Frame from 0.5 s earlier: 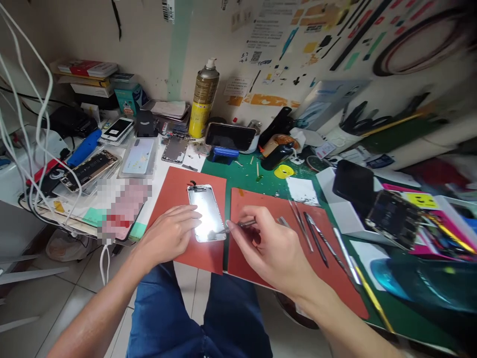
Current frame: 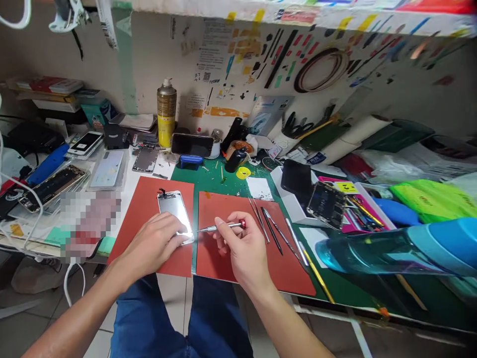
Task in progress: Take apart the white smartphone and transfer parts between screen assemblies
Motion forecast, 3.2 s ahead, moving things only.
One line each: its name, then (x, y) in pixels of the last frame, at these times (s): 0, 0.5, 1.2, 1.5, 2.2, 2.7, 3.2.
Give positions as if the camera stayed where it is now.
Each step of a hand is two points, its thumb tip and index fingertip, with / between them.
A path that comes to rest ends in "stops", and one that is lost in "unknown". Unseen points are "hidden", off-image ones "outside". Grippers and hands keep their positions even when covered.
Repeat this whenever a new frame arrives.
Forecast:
silver screwdriver with red cap: (221, 228) (249, 232) (252, 228) (251, 229) (251, 224) (245, 236) (242, 239)
left hand: (185, 236)/(185, 241) (218, 200)/(217, 204) (213, 196)/(227, 199) (217, 205)/(228, 204) (180, 212)/(182, 212) (163, 228)/(169, 220) (160, 229)/(167, 221)
right hand: (217, 217)/(228, 221) (251, 225)/(257, 231) (256, 220)/(262, 228) (254, 220)/(259, 227) (252, 220)/(257, 228) (250, 243)/(246, 247) (203, 179)/(206, 178)

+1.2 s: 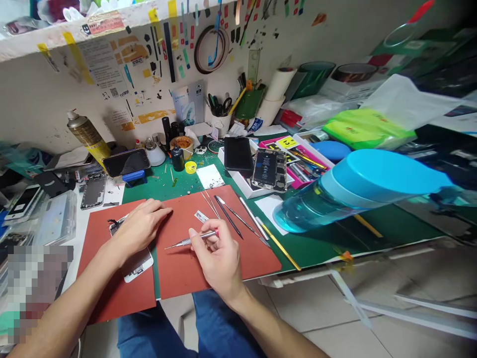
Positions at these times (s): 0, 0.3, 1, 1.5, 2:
silver screwdriver with red cap: (192, 241) (193, 241) (193, 235) (195, 247) (193, 252)
left hand: (159, 216)/(176, 212) (166, 222)/(180, 215) (128, 248)/(134, 245) (117, 271)/(122, 259) (116, 273)/(124, 259)
right hand: (192, 231)/(202, 236) (192, 231)/(201, 235) (191, 232)/(201, 236) (201, 253)/(199, 259) (155, 198)/(159, 194)

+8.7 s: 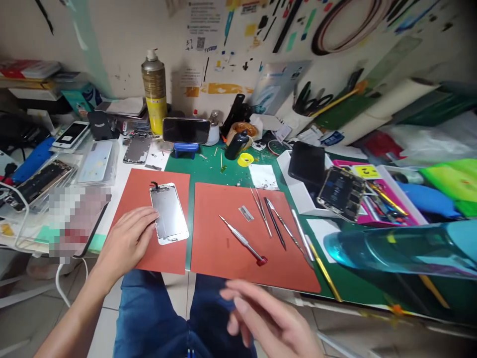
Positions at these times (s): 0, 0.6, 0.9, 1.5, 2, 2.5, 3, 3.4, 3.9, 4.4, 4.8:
white phone screen assembly: (169, 213) (164, 211) (164, 212) (165, 210) (165, 211) (166, 213) (165, 214) (155, 210) stops
home button with flex cable: hidden hidden hidden hidden (171, 238) (171, 238) (171, 238) (171, 238) (157, 242) stops
left hand: (153, 228)/(162, 217) (152, 243)/(166, 245) (150, 247)/(168, 249) (150, 245)/(167, 245) (150, 237)/(155, 239) (159, 237)/(162, 225) (159, 239)/(161, 224) (118, 198)/(140, 188) (137, 202)/(157, 195) (139, 204)/(154, 193) (142, 205)/(156, 193)

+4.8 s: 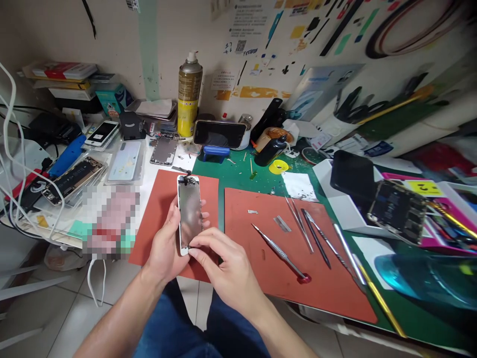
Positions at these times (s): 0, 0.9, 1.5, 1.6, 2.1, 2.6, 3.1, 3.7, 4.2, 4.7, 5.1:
white phone screen assembly: (189, 213) (188, 213) (187, 213) (186, 213) (184, 212) (183, 211) (185, 212) (188, 230) (195, 248) (199, 243) (200, 244)
silver screwdriver with red cap: (281, 254) (281, 254) (281, 254) (281, 254) (281, 254) (281, 254) (281, 254) (275, 246) (289, 251) (258, 207) (217, 187)
home button with flex cable: (189, 247) (190, 246) (191, 245) (192, 247) (189, 247) (194, 242) (256, 199) (261, 203) stops
left hand: (178, 204)/(190, 193) (176, 204)/(189, 195) (175, 205)/(183, 191) (174, 204)/(184, 192) (170, 202)/(187, 193) (171, 201)/(187, 194) (173, 200)/(188, 192) (190, 216)/(185, 202) (183, 226)/(170, 201) (175, 229)/(176, 234) (174, 228)/(179, 233)
right hand: (196, 246)/(190, 251) (201, 257)/(189, 252) (195, 257)/(187, 252) (195, 257)/(187, 252) (196, 255)/(188, 244) (212, 243)/(199, 242) (276, 203)/(264, 207) (283, 257)/(286, 255) (304, 254)/(302, 256) (260, 191)/(264, 203) (209, 182)/(219, 158)

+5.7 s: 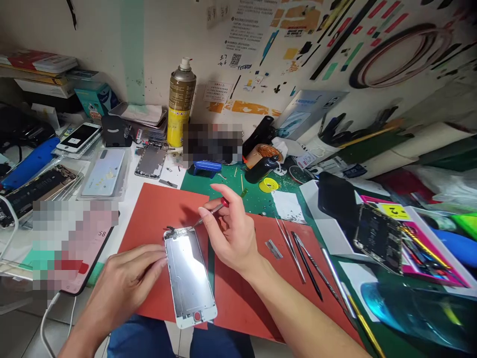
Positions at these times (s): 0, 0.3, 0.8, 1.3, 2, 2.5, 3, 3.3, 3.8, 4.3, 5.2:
silver screwdriver with red cap: (210, 213) (207, 215) (199, 224) (199, 223) (202, 222) (201, 224) (220, 205) (226, 200) (259, 185) (232, 204) (208, 217)
left hand: (162, 262)/(172, 259) (162, 262)/(174, 257) (160, 262)/(170, 262) (160, 262)/(170, 262) (161, 263)/(169, 262) (161, 262)/(171, 261) (181, 222)/(185, 222) (195, 216)/(194, 224) (201, 199)/(200, 206) (167, 223)/(169, 222) (166, 266)/(173, 267)
right hand: (204, 211)/(209, 189) (202, 212)/(205, 192) (193, 222)/(190, 216) (197, 226)/(191, 213) (199, 224)/(196, 207) (198, 227)/(196, 203) (218, 206)/(227, 185) (225, 200)/(234, 179) (256, 184)/(273, 168) (229, 204)/(235, 186) (205, 220)/(205, 201)

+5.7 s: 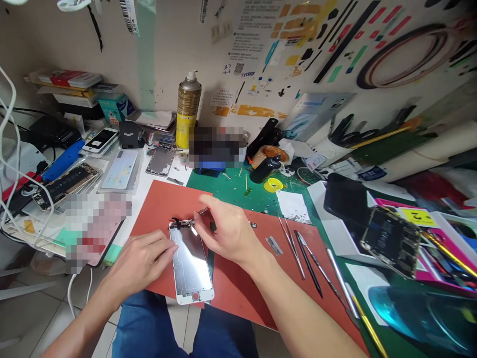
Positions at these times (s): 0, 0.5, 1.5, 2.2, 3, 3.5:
silver screwdriver with red cap: (200, 213) (194, 214) (199, 212) (200, 211) (220, 202) (238, 190)
left hand: (172, 248)/(176, 251) (172, 248)/(176, 252) (173, 248)/(176, 253) (172, 248)/(176, 252) (177, 227)/(181, 224) (195, 203)/(196, 209)
right hand: (201, 213)/(194, 205) (192, 212)/(191, 210) (197, 213)/(195, 205) (198, 213)/(195, 201) (217, 195)/(227, 186) (237, 183)/(248, 177)

